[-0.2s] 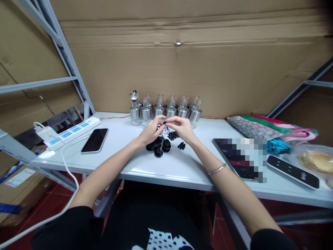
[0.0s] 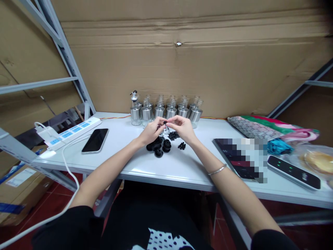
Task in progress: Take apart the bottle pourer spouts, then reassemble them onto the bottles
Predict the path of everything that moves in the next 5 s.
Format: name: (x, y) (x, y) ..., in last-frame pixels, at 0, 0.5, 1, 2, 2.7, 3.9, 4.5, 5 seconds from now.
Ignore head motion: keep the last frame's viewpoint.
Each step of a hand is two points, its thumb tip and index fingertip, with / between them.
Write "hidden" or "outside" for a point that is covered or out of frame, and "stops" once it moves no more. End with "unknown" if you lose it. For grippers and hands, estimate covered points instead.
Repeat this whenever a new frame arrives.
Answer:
silver and black pourer spout: (163, 126) (160, 123) (162, 121) (171, 128) (172, 129) (173, 129) (176, 124) (183, 122)
glass bottle with steel sleeve: (147, 113) (147, 113) (147, 113) (147, 113) (147, 113) (146, 111) (150, 110) (185, 152)
left hand: (165, 126)/(166, 122) (162, 120)/(159, 120) (161, 116)/(156, 118) (169, 128)/(167, 125) (170, 130)/(171, 126) (148, 118)/(148, 110) (153, 109)/(153, 97) (180, 144)/(182, 120)
right hand: (165, 124)/(167, 123) (161, 127)/(166, 123) (161, 127)/(165, 116) (164, 130)/(169, 113) (167, 131)/(170, 118) (166, 130)/(175, 126) (169, 126)/(177, 122) (174, 120)/(182, 120)

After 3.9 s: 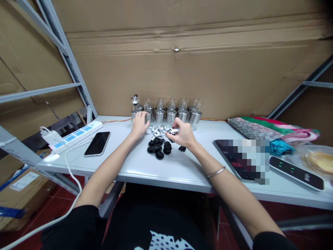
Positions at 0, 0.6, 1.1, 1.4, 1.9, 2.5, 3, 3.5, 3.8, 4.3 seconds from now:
silver and black pourer spout: (173, 131) (177, 127) (183, 124) (184, 125) (183, 122) (178, 123) (179, 127) (178, 130) (176, 131) (156, 86)
glass bottle with steel sleeve: (147, 114) (150, 113) (177, 152) (178, 155) (179, 153) (173, 156) (175, 156) (175, 155) (174, 157) (153, 106)
left hand: (149, 121)/(149, 113) (153, 112)/(154, 100) (180, 146)/(181, 123) (183, 157)/(180, 135) (187, 165)/(175, 143) (182, 163)/(171, 142) (183, 163)/(171, 142) (184, 162)/(173, 141) (185, 165)/(172, 141) (159, 109)/(151, 95)
right hand: (167, 133)/(175, 129) (170, 128)/(177, 124) (174, 123)/(182, 123) (177, 120)/(183, 120) (184, 115)/(188, 111) (174, 113)/(186, 118) (178, 115)/(173, 112) (177, 118)/(172, 118) (178, 119)/(171, 118) (197, 107)/(191, 110)

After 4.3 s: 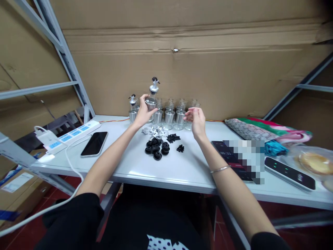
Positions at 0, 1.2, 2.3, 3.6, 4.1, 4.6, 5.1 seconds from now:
silver and black pourer spout: (154, 86) (145, 100) stops
glass bottle with steel sleeve: (150, 106) (145, 117) stops
left hand: (157, 110)/(149, 95) (143, 121)/(134, 106) (151, 133)/(158, 135) (164, 135)/(159, 128) (161, 134)/(161, 128) (167, 135)/(162, 129) (169, 140)/(161, 135)
right hand: (194, 108)/(189, 111) (190, 112)/(188, 114) (169, 137)/(168, 139) (166, 132)/(169, 130) (165, 131)/(166, 132) (167, 130)/(168, 135) (174, 137)/(177, 140)

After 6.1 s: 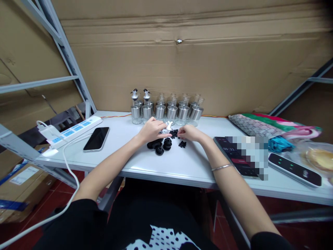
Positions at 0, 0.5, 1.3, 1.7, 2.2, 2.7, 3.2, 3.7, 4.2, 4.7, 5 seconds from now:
silver pourer spout body: (169, 126) (169, 125) (169, 125) (169, 126) (170, 128) (169, 125) (170, 127) (178, 120) stops
left hand: (171, 135)/(163, 130) (171, 135)/(163, 130) (171, 136)/(164, 131) (171, 137)/(164, 132) (171, 138)/(163, 134) (171, 135)/(163, 130) (171, 136)/(165, 130) (171, 141)/(166, 135) (170, 133)/(165, 133) (166, 126)/(167, 122) (162, 125)/(165, 122)
right hand: (179, 136)/(178, 138) (179, 137)/(179, 138) (176, 119)/(176, 120) (174, 119)/(177, 122) (173, 121)/(176, 124) (177, 112)/(172, 123) (173, 120)/(174, 126) (181, 111)/(179, 117) (181, 112)/(178, 118) (179, 114)/(175, 118) (178, 114)/(176, 119)

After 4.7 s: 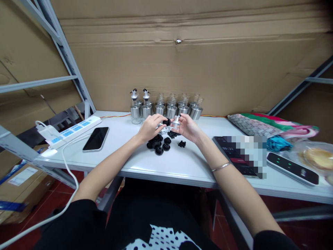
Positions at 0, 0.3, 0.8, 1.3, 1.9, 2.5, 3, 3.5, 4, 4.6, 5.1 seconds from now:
silver pourer spout body: (176, 122) (176, 122) (176, 122) (177, 122) (176, 120) (173, 120) (173, 120) (173, 122) (173, 122) (174, 122) (167, 129)
left hand: (166, 126)/(167, 122) (162, 125)/(165, 122) (161, 122)/(165, 119) (164, 126)/(165, 125) (167, 127)/(165, 126) (167, 125)/(165, 124) (166, 125)/(167, 109) (169, 127)/(175, 118) (169, 126)/(173, 120) stops
right hand: (179, 114)/(175, 118) (178, 114)/(175, 119) (177, 114)/(175, 118) (177, 114)/(174, 118) (181, 111)/(179, 116) (178, 114)/(175, 116) (178, 116)/(174, 117) (177, 118)/(175, 118) (176, 120)/(174, 119) (176, 118)/(174, 118) (169, 126)/(170, 123)

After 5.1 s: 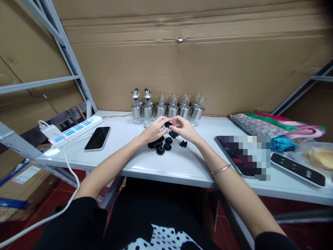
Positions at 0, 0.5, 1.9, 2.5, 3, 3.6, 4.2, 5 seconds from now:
round black spout collar: (168, 124) (169, 123) (167, 128) (168, 124) (170, 126) (162, 131) (162, 130) hidden
small black spout lever: hidden hidden hidden hidden hidden hidden (176, 131) (172, 124)
left hand: (168, 129)/(174, 120) (168, 126)/(169, 120) (165, 132)/(161, 133) (166, 129)/(165, 126) (169, 130)/(172, 123) (165, 130)/(166, 129) stops
right hand: (170, 126)/(171, 122) (170, 127)/(170, 123) (169, 132)/(170, 127) (170, 130)/(173, 123) (170, 128)/(171, 123) (179, 130)/(178, 131) (177, 132)/(176, 132) (173, 124)/(175, 124)

